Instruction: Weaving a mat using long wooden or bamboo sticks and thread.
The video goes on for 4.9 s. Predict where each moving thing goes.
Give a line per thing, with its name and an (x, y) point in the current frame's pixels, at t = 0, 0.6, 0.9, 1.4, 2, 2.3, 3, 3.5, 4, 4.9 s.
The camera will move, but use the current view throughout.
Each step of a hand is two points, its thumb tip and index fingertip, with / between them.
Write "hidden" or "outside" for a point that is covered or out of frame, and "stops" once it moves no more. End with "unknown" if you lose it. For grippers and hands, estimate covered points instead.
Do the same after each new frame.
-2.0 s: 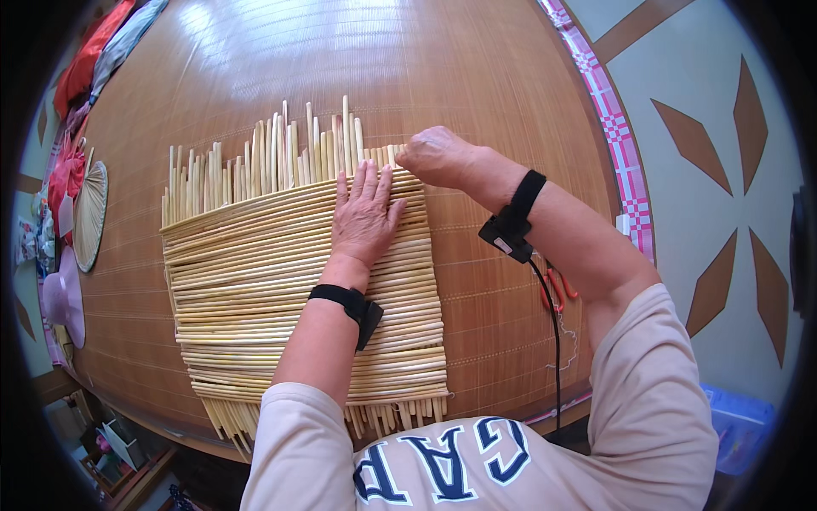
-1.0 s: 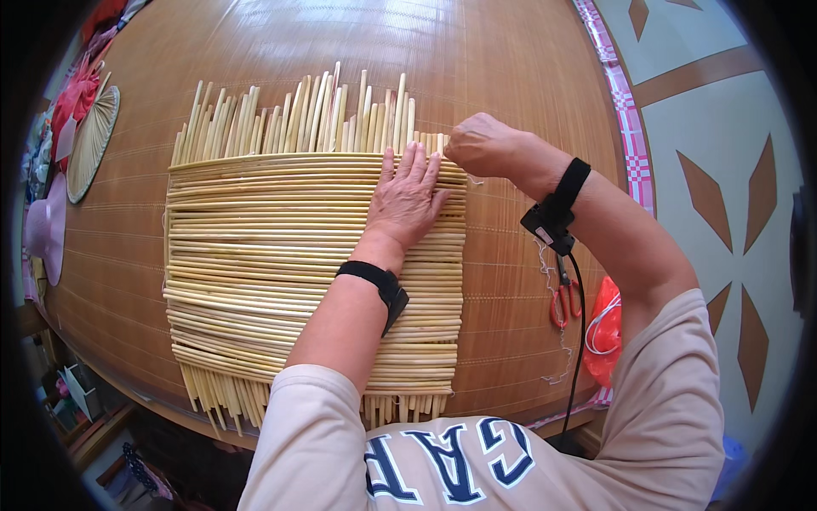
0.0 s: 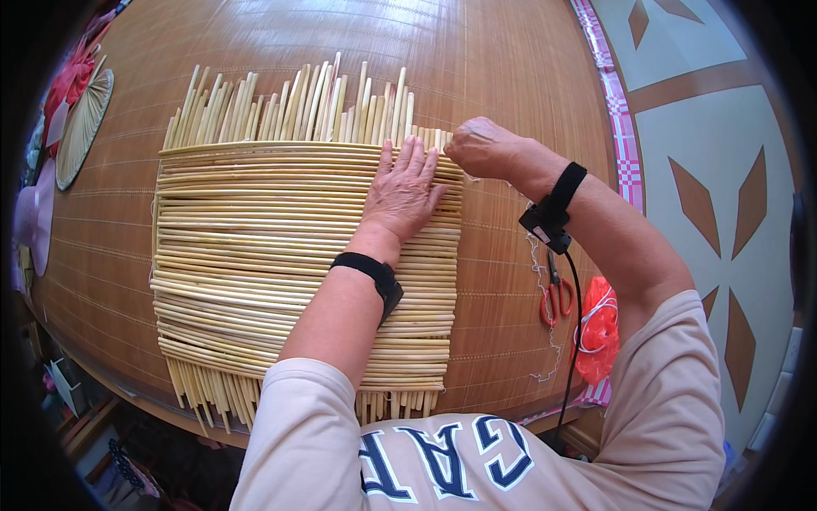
white thread: (531, 243) (540, 285) (491, 156) (526, 237) (526, 237) (526, 237) (524, 232) (525, 229) (526, 226) (528, 217)
right hand: (460, 149)/(462, 152) (463, 152)/(461, 150) (496, 182)/(503, 167) (433, 190)/(444, 183) (433, 182)/(439, 184) (435, 178)/(443, 184) (442, 158)/(435, 170) (450, 153)/(443, 171) stops

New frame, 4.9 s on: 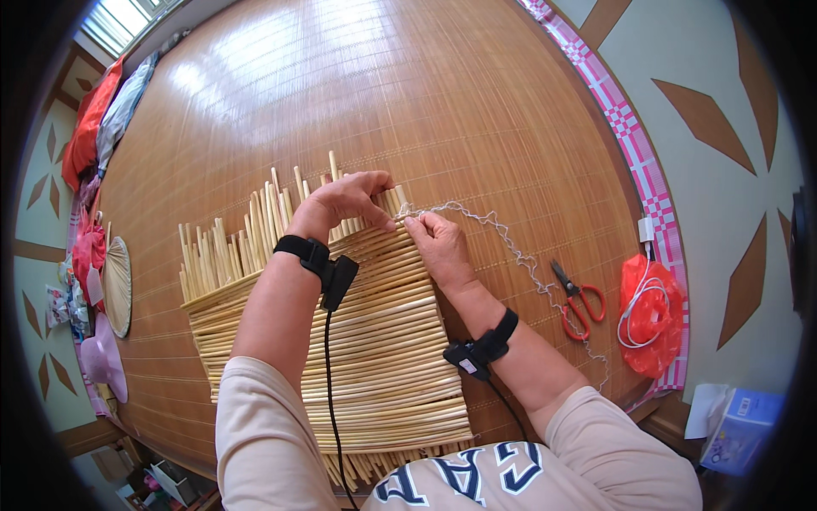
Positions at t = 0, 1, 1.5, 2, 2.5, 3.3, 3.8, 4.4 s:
white thread: (511, 243) (487, 217) (526, 278) (516, 268) (521, 271) (524, 275) (566, 359) (528, 290)
left hand: (393, 226)/(394, 192) (393, 216)/(397, 198) (404, 208)/(411, 193) (412, 215)/(419, 192) (413, 217)/(418, 199) (407, 215)/(418, 194) (408, 214)/(413, 191) (407, 210)/(417, 187)
right hand: (408, 217)/(414, 228) (404, 213)/(402, 210) (415, 213)/(419, 214) (412, 214)/(421, 215) (415, 208)/(412, 207) (414, 215)/(420, 213) (418, 212)/(416, 210) (409, 213)/(413, 210)

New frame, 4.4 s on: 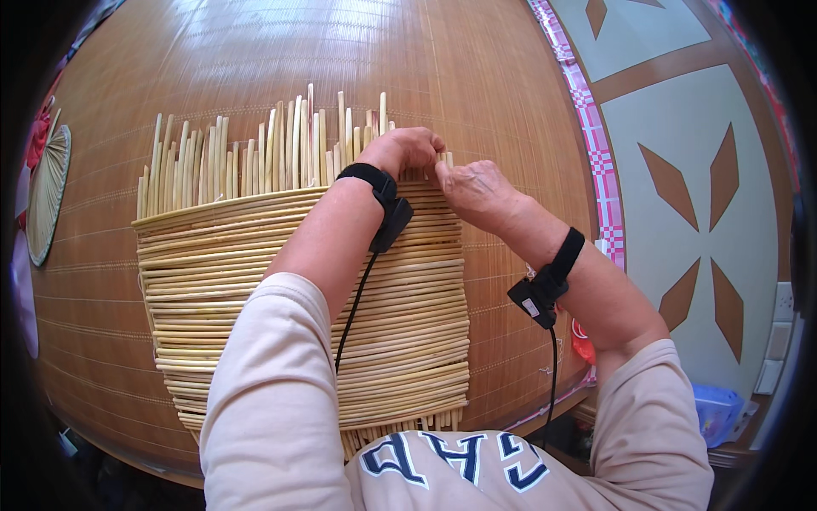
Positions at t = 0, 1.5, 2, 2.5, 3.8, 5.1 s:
woven stick mat: (304, 287) (303, 289) (308, 292) (348, 283) (368, 275) (357, 277)
white thread: (529, 271) (552, 339) (481, 187) (517, 235) (516, 228) (493, 203)
left hand: (436, 175)/(440, 157) (436, 179)/(436, 151) (431, 180)/(432, 160) (420, 181)/(431, 156) (428, 184)/(440, 153) (426, 186)/(436, 157)
right hand: (449, 178)/(451, 176) (442, 193)/(441, 188) (493, 194)/(489, 195) (430, 193)/(424, 182) (433, 187)/(437, 185) (506, 190)/(506, 188)

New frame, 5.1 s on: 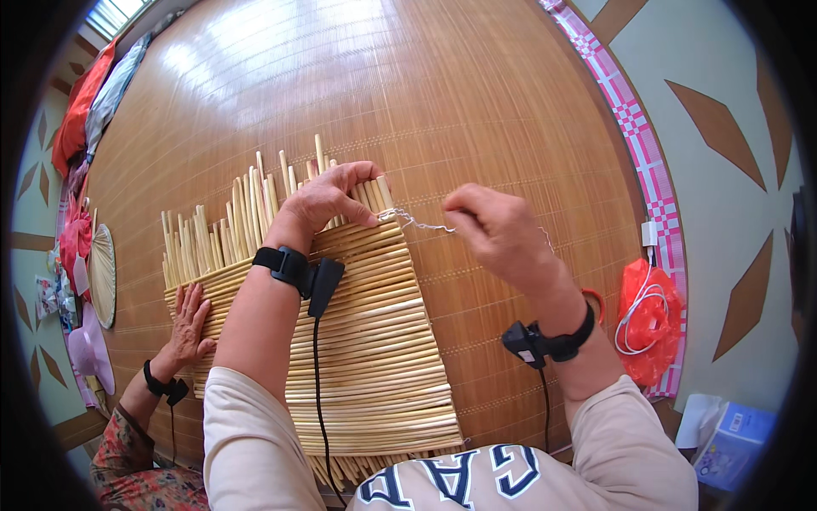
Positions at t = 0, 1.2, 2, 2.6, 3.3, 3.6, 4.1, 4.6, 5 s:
white thread: (440, 229) (487, 252) (483, 257) (497, 248) (494, 191) (452, 173) (471, 163) stops
left hand: (374, 223)/(385, 185) (398, 206)/(407, 186) (404, 204)/(415, 183) (400, 202)/(413, 183) (387, 214)/(396, 182) (378, 218)/(397, 178) (374, 219)/(394, 176) (369, 221)/(388, 173) (370, 226)/(390, 176)
right hand: (454, 208)/(458, 204) (401, 190)/(397, 186) (397, 197)/(393, 194) (404, 194)/(403, 191) (499, 179)/(500, 168) (479, 163)/(475, 137) (401, 227)/(397, 219) (394, 225)/(393, 220) (401, 225)/(397, 220)

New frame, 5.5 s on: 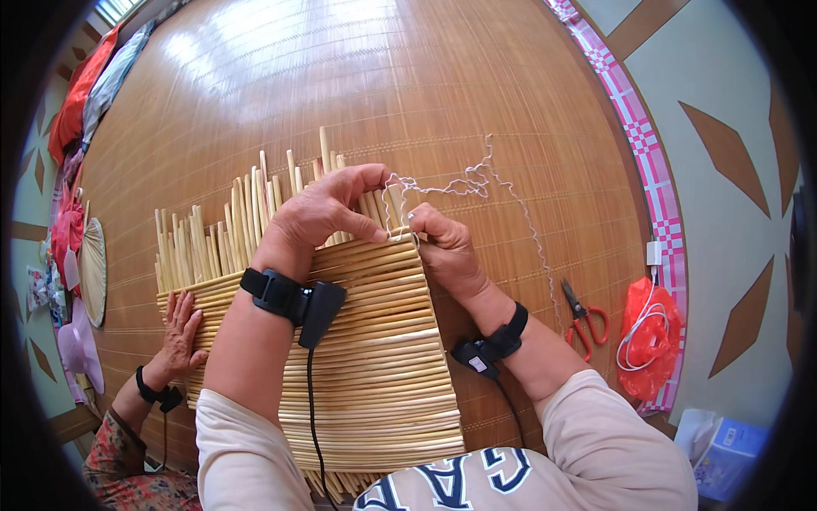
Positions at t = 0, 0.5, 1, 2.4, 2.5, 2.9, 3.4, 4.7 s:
woven stick mat: (310, 342) (311, 341) (312, 338) (339, 340) (342, 341) (343, 336) (344, 336) (346, 328)
left hand: (383, 240)/(404, 184) (380, 240)/(404, 184) (382, 242)/(401, 184) (362, 238)/(380, 188) (361, 238)/(379, 188) (361, 239)/(375, 187) (362, 242)/(375, 188) (368, 244)/(377, 187)
right hand: (405, 239)/(406, 234) (409, 239)/(408, 230) (409, 239)/(407, 231) (388, 234)/(373, 234) (384, 233)/(371, 232) (386, 231)/(370, 233) (383, 238)/(372, 237) (381, 236)/(372, 235)

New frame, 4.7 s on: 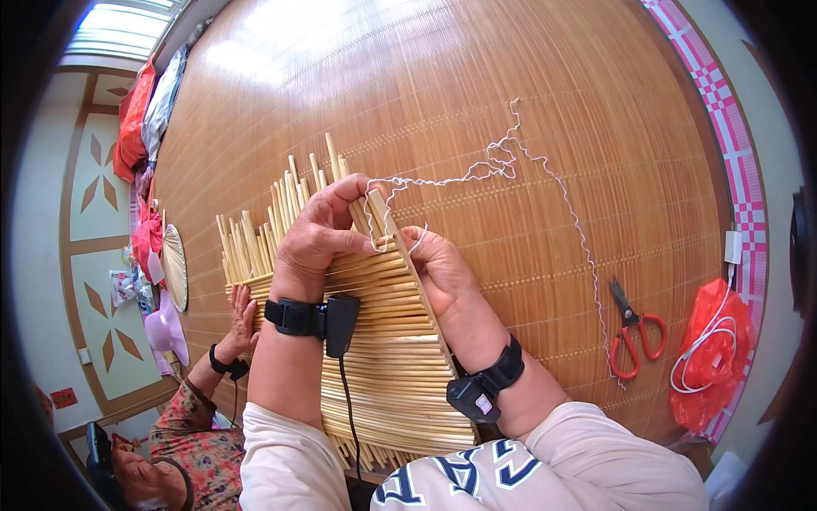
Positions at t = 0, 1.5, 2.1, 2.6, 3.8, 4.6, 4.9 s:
woven stick mat: (347, 327) (323, 346) (332, 342) (331, 341) (340, 345) (342, 340) (344, 338)
white thread: (504, 155) (485, 162) (488, 163) (490, 161) (492, 164) (498, 153) (494, 162)
left hand: (370, 246)/(380, 185) (382, 222)/(389, 191) (389, 215)/(396, 190) (389, 216)/(399, 194) (398, 194)/(408, 183) (403, 191)/(414, 179) (401, 182)/(414, 175)
right hand: (401, 230)/(396, 228) (430, 226)/(414, 228) (433, 229)/(411, 231) (435, 230)/(421, 229) (454, 202)/(453, 205) (420, 182)/(424, 181) (394, 161)/(405, 164)

